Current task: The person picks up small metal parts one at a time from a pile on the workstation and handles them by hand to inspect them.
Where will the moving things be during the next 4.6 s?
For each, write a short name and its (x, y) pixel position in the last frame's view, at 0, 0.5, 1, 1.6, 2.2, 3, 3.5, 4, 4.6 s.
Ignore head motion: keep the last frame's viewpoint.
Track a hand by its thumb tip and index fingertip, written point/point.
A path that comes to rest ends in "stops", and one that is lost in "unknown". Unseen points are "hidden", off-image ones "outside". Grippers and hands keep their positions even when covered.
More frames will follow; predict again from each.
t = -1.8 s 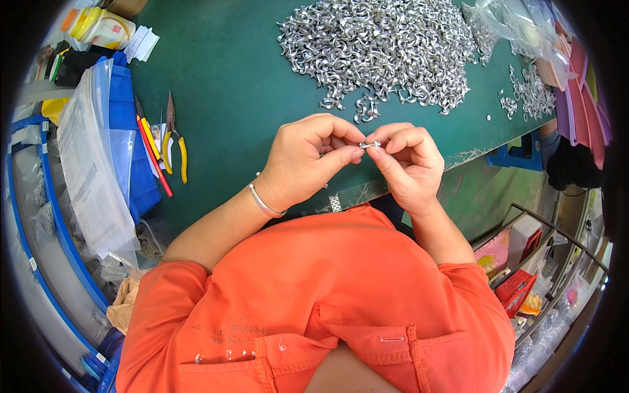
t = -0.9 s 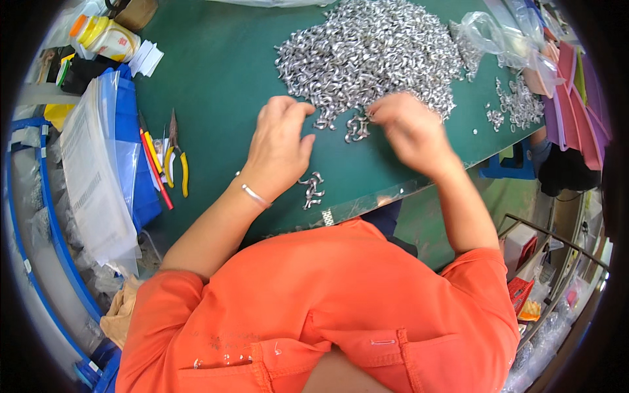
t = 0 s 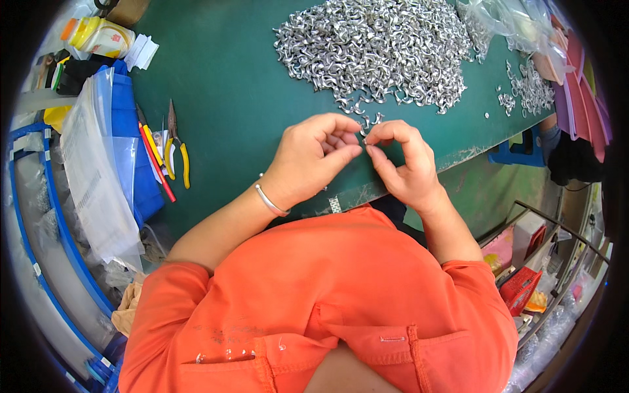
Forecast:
small curved metal part: (365, 142) (367, 147) (363, 152) (341, 142) hidden hidden hidden hidden hidden
small curved metal part: hidden hidden hidden hidden (351, 154) (361, 149) (328, 166) hidden hidden
small curved metal part: hidden hidden hidden hidden (354, 124) (354, 124) (347, 129) (350, 149) (360, 148)
left hand: (354, 148)/(355, 129) (356, 143)/(358, 138) (354, 138)/(360, 139) (333, 149)/(335, 144) (348, 140)/(350, 136) (347, 157)/(348, 149) (318, 165)/(320, 160) (345, 139)/(345, 137) (344, 155)/(347, 147)
right hand: (372, 148)/(378, 136) (366, 152)/(384, 134) (369, 154)/(384, 147) (382, 150)/(386, 143) (358, 158)/(371, 153) (367, 155)/(390, 150) (356, 139)/(362, 138) (355, 153)/(374, 152) (362, 150)/(385, 152)

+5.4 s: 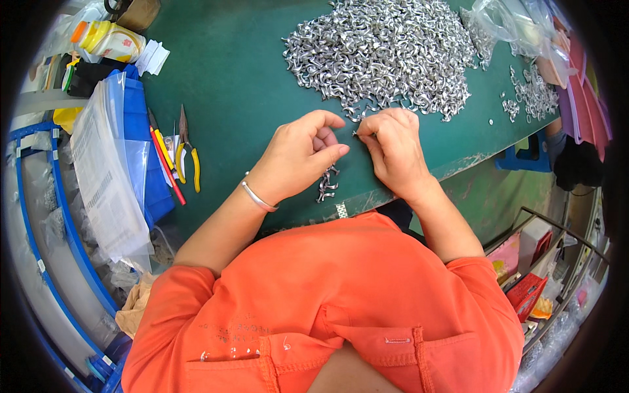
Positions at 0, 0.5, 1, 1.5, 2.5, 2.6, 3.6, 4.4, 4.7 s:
small curved metal part: (355, 133) (356, 143) (363, 150) (364, 156) hidden hidden hidden hidden hidden
small curved metal part: hidden hidden hidden hidden (377, 131) (375, 131) (408, 106) hidden hidden
left hand: (343, 150)/(340, 133) (349, 143)/(348, 131) (355, 155)/(356, 148) (352, 159)/(354, 153) (337, 137)/(340, 131) (339, 137)/(341, 130) (352, 152)/(350, 121) (358, 140)/(358, 122) (361, 143)/(362, 124)
right hand: (367, 134)/(365, 131) (364, 142)/(370, 135) (368, 157)/(391, 144) (368, 165)/(392, 148) (390, 126)/(396, 119) (382, 137)/(389, 131) (418, 108)/(429, 116) (380, 144)/(380, 134) (381, 132)/(379, 128)

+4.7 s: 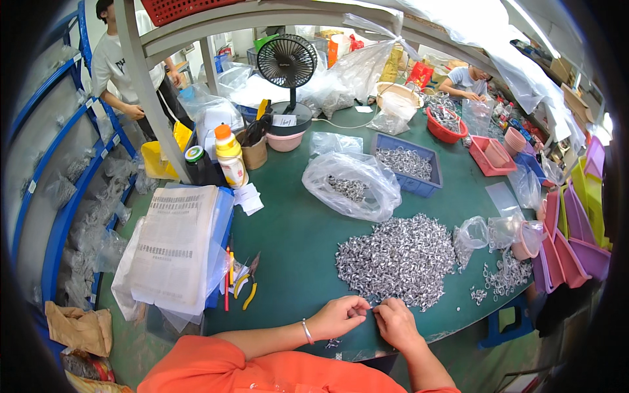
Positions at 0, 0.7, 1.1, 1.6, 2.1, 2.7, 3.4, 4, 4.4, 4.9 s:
small curved metal part: hidden hidden hidden hidden (379, 309) (379, 309) (365, 320) (368, 323) (355, 324) hidden
left hand: (363, 318)/(367, 307) (361, 317)/(362, 313) (360, 315)/(362, 312) (360, 320)/(362, 315) (358, 322)/(362, 318) (350, 320)/(354, 321) (362, 319)/(362, 316) (359, 324)/(362, 321) (346, 325)/(349, 324) (349, 320)/(351, 318)
right hand: (377, 314)/(377, 311) (366, 319)/(373, 310) (367, 320)/(377, 311) (366, 322)/(379, 312) (369, 326)/(385, 316) (382, 319)/(392, 312) (368, 322)/(378, 318) (368, 329)/(382, 322) (378, 316)/(378, 314) (383, 309)/(382, 305)

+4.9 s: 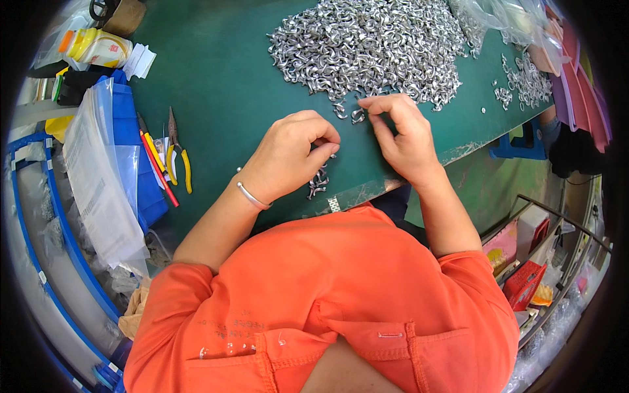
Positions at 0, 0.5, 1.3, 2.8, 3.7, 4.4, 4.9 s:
small curved metal part: hidden hidden hidden (355, 137) (338, 136) (343, 133) hidden
left hand: (330, 144)/(331, 141) (339, 140)/(338, 135) (343, 133)/(342, 121) (347, 140)/(346, 132) (325, 146)/(328, 144) (330, 142)/(329, 144) (336, 160)/(335, 146)
right hand: (377, 115)/(373, 109) (370, 122)/(380, 113) (381, 112)/(388, 117) (358, 145)/(374, 124) (352, 119)/(357, 113) (357, 127)/(354, 117) (364, 134)/(371, 115)

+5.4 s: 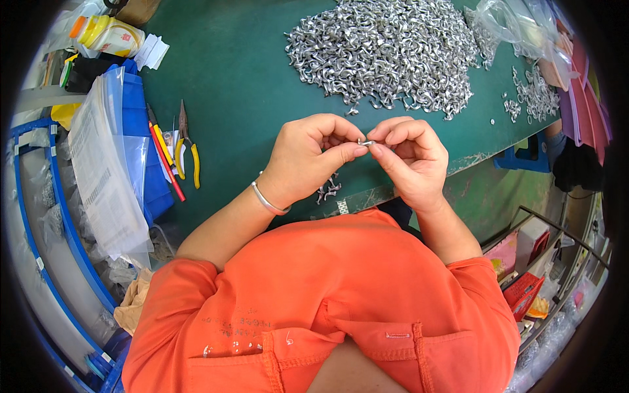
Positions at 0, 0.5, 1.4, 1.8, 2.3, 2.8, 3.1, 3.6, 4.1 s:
small curved metal part: hidden hidden (365, 130) (368, 138) (367, 139) (474, 22) hidden hidden hidden
small curved metal part: hidden hidden hidden hidden hidden hidden hidden (362, 131) (365, 145)
left hand: (358, 150)/(357, 138) (358, 153)/(359, 142) (354, 137)/(355, 129) (357, 143)/(357, 128) (349, 144)/(351, 135) (330, 126)/(333, 118) (336, 126)/(340, 118) (345, 138)/(347, 127) (359, 149)/(359, 142)
right hand: (375, 151)/(389, 139) (373, 150)/(383, 151) (366, 136)/(378, 119) (372, 146)/(389, 126) (369, 145)/(385, 135) (477, 30)/(476, 26) (363, 115)/(364, 115) (367, 132)/(380, 130) (369, 153)/(387, 155)

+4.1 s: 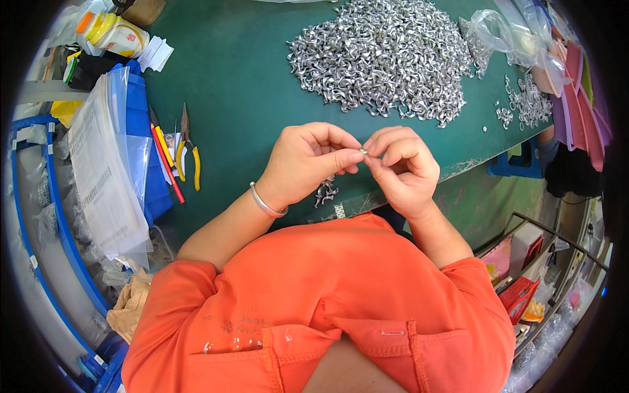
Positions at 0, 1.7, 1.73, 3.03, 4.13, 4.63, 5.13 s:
left hand: (356, 155)/(357, 148) (344, 130)/(344, 98) (345, 131)/(345, 100) (363, 177)/(362, 157) (366, 175)/(364, 154) (189, 264)/(165, 267) (195, 242)/(148, 270)
right hand: (366, 159)/(383, 160) (376, 118)/(380, 118) (377, 119)/(380, 119) (375, 172)/(370, 162) (377, 178)/(392, 175) (355, 169)/(354, 168) (350, 174)/(348, 173)

